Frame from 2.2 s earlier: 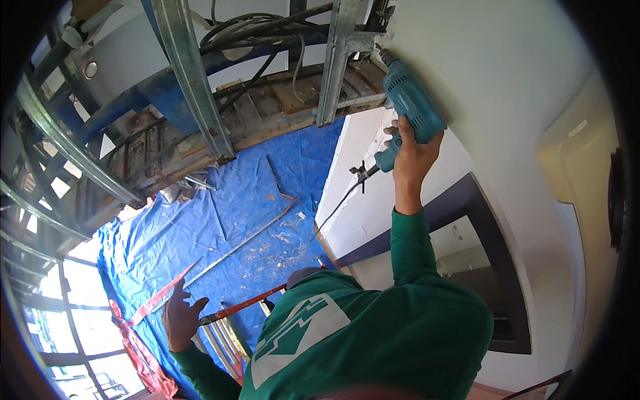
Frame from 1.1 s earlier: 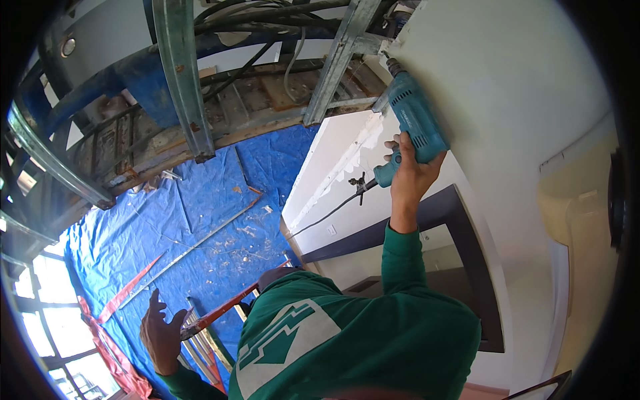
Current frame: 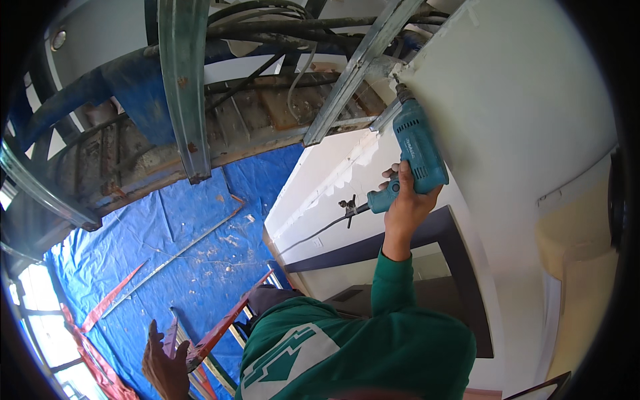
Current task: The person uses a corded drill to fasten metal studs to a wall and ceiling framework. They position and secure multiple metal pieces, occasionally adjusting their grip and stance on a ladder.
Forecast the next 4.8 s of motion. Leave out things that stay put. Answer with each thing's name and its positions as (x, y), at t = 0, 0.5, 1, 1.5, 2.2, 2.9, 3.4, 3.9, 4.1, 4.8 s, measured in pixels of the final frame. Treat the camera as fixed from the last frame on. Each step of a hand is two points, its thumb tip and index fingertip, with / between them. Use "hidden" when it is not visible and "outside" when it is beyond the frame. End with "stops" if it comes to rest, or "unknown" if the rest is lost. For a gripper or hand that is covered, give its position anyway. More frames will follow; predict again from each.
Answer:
teal corded drill: (416, 146) (414, 144) (417, 146) (409, 131) (401, 135) (416, 130) (434, 125) (488, 41) (483, 31) (480, 32)
left hand: (185, 349)/(151, 322) (184, 349)/(151, 320) (182, 344)/(149, 317) (181, 338)/(151, 313) (182, 336)/(151, 311) (182, 332)/(150, 310) (180, 323)/(150, 307) (178, 323)/(165, 325) (178, 325)/(165, 321) (174, 318)/(161, 320)
right hand: (401, 164)/(422, 159) (398, 162)/(421, 159) (402, 164)/(422, 160) (391, 157)/(430, 142) (386, 162)/(421, 141) (400, 155)/(431, 146) (415, 152)/(446, 141) (469, 59)/(495, 63) (463, 48)/(488, 53) (460, 47)/(482, 54)

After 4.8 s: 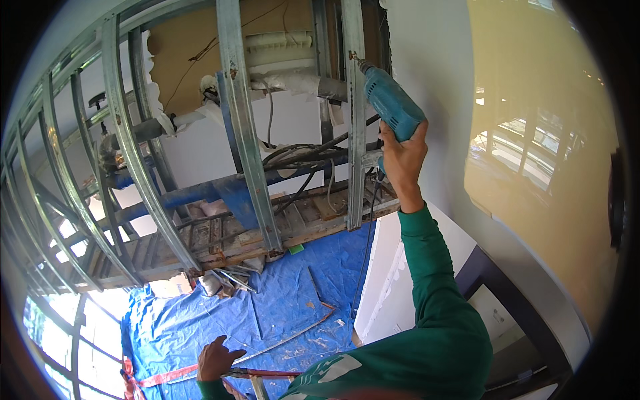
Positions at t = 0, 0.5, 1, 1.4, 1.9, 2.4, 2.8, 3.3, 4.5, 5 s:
teal corded drill: (393, 103) (398, 103) (390, 99) (397, 99) (395, 55) (355, 0) outside outside outside outside
left hand: (241, 354)/(229, 355) (245, 354)/(224, 339) (250, 356)/(226, 339) (246, 357)/(224, 340) (248, 351)/(225, 335) (249, 350)/(227, 337) (250, 350)/(227, 334) (250, 349)/(228, 335) stops
right hand: (384, 124)/(407, 114) (390, 119)/(407, 114) (387, 121)/(412, 97) (391, 119)/(418, 106) (388, 75)/(412, 70) (346, 16)/(376, 11) (348, 3)/outside (346, 1)/outside outside outside

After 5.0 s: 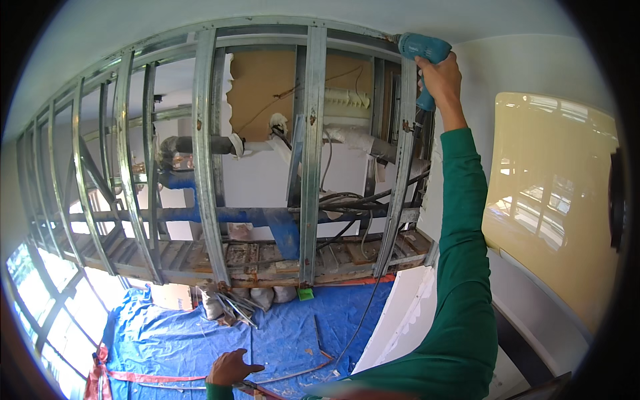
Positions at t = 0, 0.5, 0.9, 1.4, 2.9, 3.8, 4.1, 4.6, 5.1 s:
teal corded drill: (423, 49) (421, 51) (423, 50) (413, 46) (362, 216) (219, 376) outside outside (243, 399)
left hand: (265, 370)/(243, 353) (265, 368)/(243, 353) (265, 370)/(244, 354) (265, 370)/(245, 352) (266, 361)/(250, 343) (178, 366)/(201, 355) outside/(187, 389) (207, 394)/(207, 381) (208, 392)/(214, 380)
right hand: (419, 57)/(438, 57) (416, 61)/(436, 59) (420, 60)/(438, 57) (411, 59)/(434, 48) (368, 245)/(370, 223) (271, 399)/(255, 389) outside outside outside/(261, 399)

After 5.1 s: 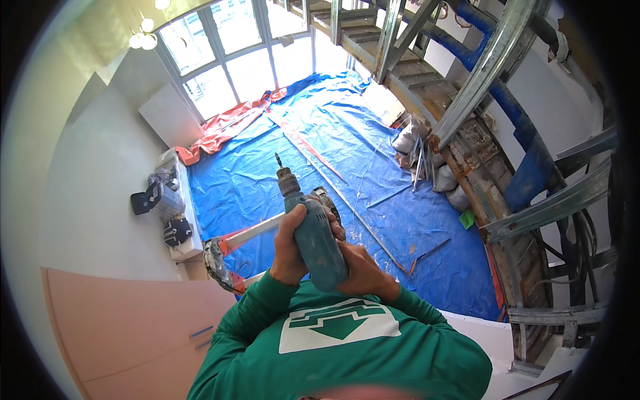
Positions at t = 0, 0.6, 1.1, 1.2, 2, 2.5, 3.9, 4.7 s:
teal corded drill: (314, 240) (331, 243) (280, 240) (284, 244) (290, 248) (291, 243) (295, 240) (289, 242)
left hand: (296, 206)/(319, 201) (321, 209)/(338, 203) (255, 207)/(288, 200) (259, 210)/(291, 204) (274, 216)/(302, 216) (275, 216)/(300, 219) (278, 217)/(302, 221) (272, 210)/(299, 214)
right hand: (324, 279)/(325, 254) (334, 275)/(333, 250) (501, 98)/(514, 91) (507, 45)/(515, 45) (495, 26)/(495, 34) (508, 35)/(508, 41) (510, 35)/(510, 44) (494, 27)/(493, 37)

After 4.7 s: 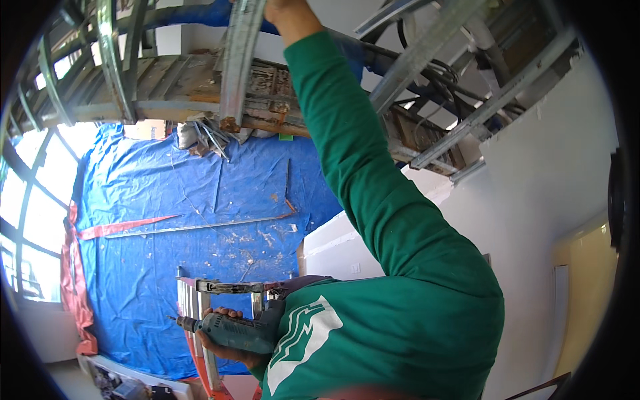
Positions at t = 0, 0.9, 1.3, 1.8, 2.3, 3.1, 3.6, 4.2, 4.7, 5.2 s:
right hand: outside (133, 51)/(163, 44) (133, 57)/(146, 58) (124, 79)/(132, 81) (120, 73)/(138, 76) (121, 71)/(135, 72) (124, 72)/(136, 77) (127, 70)/(140, 78) (123, 72)/(138, 76) (238, 310)/(212, 287)

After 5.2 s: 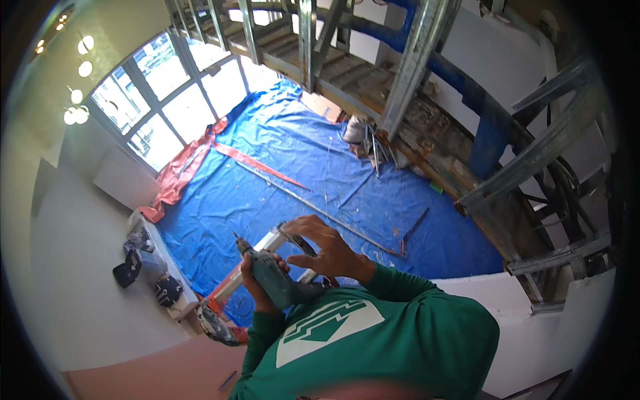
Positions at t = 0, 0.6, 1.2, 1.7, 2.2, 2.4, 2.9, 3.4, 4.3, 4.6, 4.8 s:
teal corded drill: (271, 278) (315, 270) (286, 153) (265, 69) (303, 82) (310, 84) (329, 77) (333, 77) (335, 77) (338, 66) (337, 68)
left hand: (243, 256)/(268, 251) (300, 240)/(339, 230) (288, 204)/(300, 163) (262, 88)/(268, 92) (290, 88)/(298, 92) (295, 85)/(306, 91) (307, 71)/(319, 81) (313, 70)/(324, 80) (314, 71)/(326, 77) (319, 57)/(325, 65) (322, 59)/(327, 67)
right hand: (291, 258)/(290, 231) (336, 316)/(320, 282) (292, 234)/(311, 174) (424, 0)/outside outside outside outside outside outside outside outside

